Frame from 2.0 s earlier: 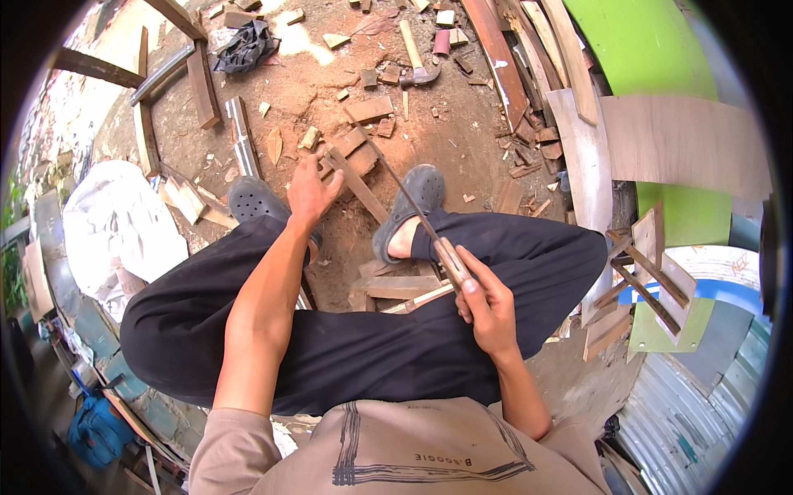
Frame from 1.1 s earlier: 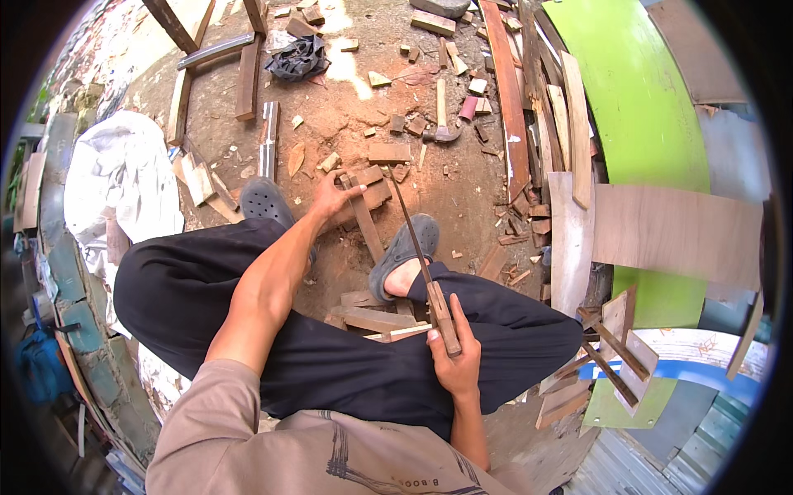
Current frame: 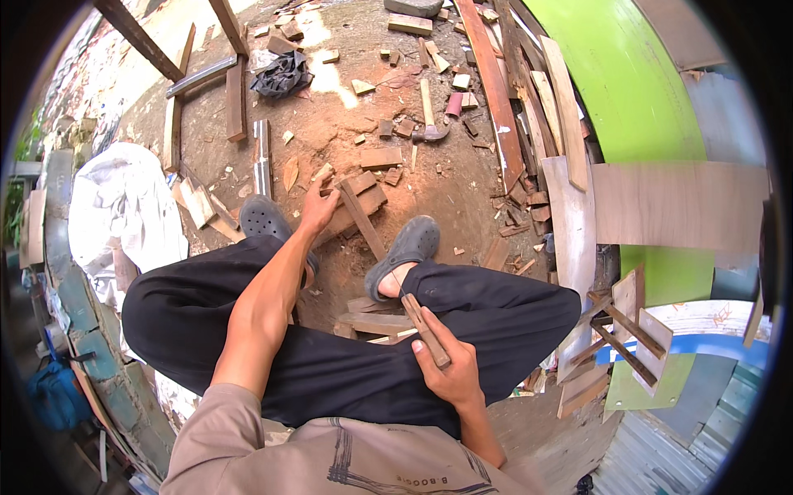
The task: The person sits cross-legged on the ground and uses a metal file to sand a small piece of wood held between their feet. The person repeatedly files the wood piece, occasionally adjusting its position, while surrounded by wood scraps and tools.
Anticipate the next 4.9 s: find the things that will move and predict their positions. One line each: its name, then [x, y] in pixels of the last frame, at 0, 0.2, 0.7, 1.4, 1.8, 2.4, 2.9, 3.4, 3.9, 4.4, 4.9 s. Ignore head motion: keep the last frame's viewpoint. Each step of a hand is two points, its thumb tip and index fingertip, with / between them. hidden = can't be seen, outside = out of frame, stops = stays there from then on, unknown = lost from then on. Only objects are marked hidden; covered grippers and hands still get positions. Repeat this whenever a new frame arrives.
narrow metal saw/file with wooden handle: [403, 295] [399, 282] [387, 272] [364, 242] [347, 198] [364, 246] [365, 239] [369, 248] [368, 248] [375, 265] [383, 273]
right hand: [417, 343]/[426, 308] [413, 341]/[422, 305] [399, 337]/[408, 302] [371, 275]/[375, 243] [353, 231]/[360, 211] [377, 277]/[380, 248] [376, 269]/[379, 241] [378, 279]/[382, 248] [375, 283]/[378, 251] [379, 300]/[383, 266] [387, 316]/[390, 279]

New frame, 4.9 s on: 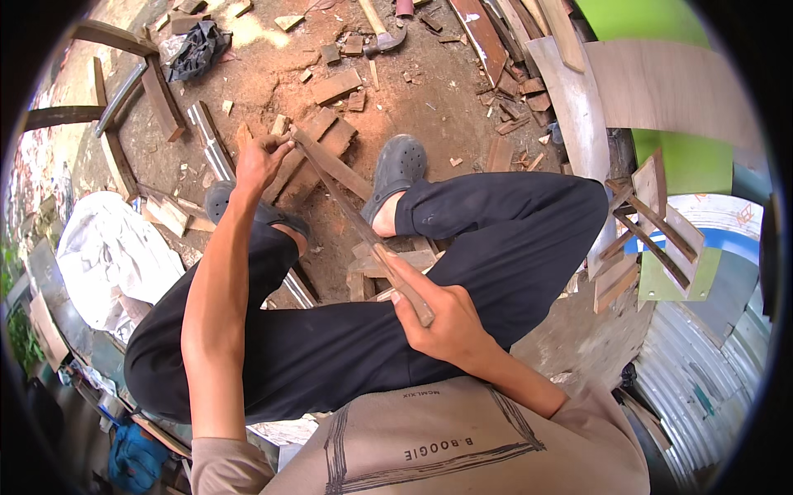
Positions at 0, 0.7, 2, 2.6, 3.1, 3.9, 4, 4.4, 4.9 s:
narrow metal saw/file with wooden handle: [365, 234] [300, 149] [315, 167] [443, 236] [430, 243] [382, 238] [383, 233] [380, 237] [381, 243]
left hand: [292, 144]/[285, 142] [291, 143]/[285, 142] [297, 148]/[291, 143] [308, 146]/[290, 133] [280, 128]/[278, 129] [297, 144]/[291, 130] stops
right hand: [384, 283]/[376, 239] [315, 184]/[314, 159] [347, 227]/[340, 188] [478, 300]/[482, 257] [461, 312]/[468, 252] [427, 296]/[424, 253] [425, 293]/[424, 251] [425, 293]/[421, 252] [419, 293]/[417, 253]

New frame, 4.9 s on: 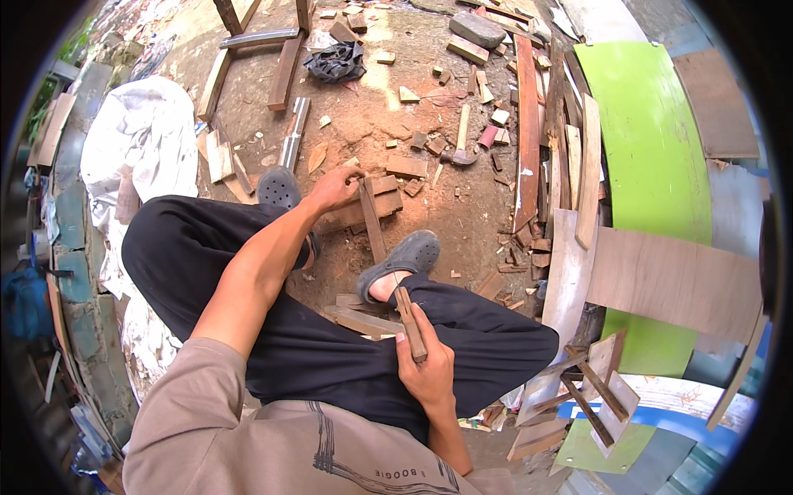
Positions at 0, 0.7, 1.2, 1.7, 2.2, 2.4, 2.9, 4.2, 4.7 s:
narrow metal saw/file with wooden handle: [396, 282] [388, 269] [379, 248] [363, 186] [366, 187] [366, 187] [369, 192] [368, 257] [364, 254]
left hand: [358, 183]/[362, 174] [357, 186]/[352, 182] [348, 187]/[344, 184] [351, 185]/[345, 180] [373, 201]/[355, 173] [379, 204]/[363, 172] [373, 204]/[362, 174] [347, 186]/[345, 178] [347, 189]/[344, 183]
right hand: [402, 334]/[417, 304] [384, 309]/[398, 274] [373, 295]/[389, 256] [358, 222]/[369, 196] [368, 230]/[379, 197] [375, 233]/[385, 200] [368, 235]/[381, 204] [354, 312]/[376, 269] [356, 304]/[371, 260]

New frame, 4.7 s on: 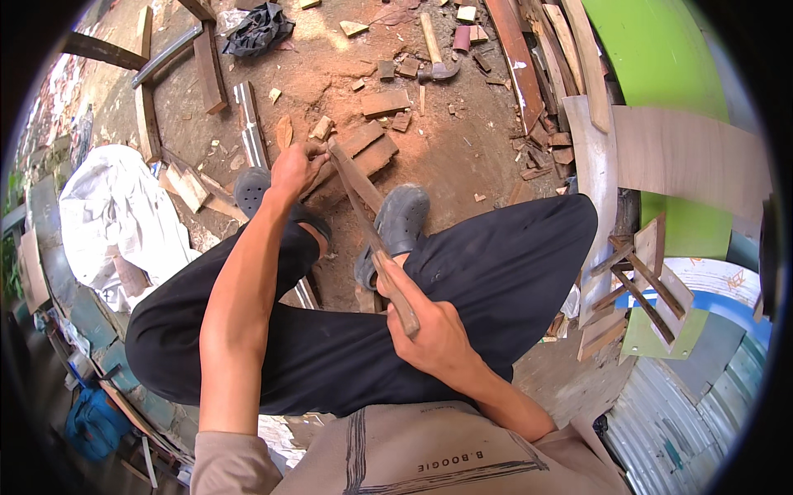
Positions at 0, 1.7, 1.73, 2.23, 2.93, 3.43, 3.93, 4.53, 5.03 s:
narrow metal saw/file with wooden handle: [373, 240] [327, 170] [328, 159] [333, 161] [367, 216] [363, 207] [339, 163] [384, 237] [394, 242]
right hand: [386, 297]/[383, 245] [388, 279]/[386, 232] [385, 271]/[383, 225] [348, 207]/[346, 165] [393, 265]/[384, 220] [394, 259]/[383, 215] [371, 204]/[363, 167] [420, 285]/[409, 245] [431, 291]/[416, 253]

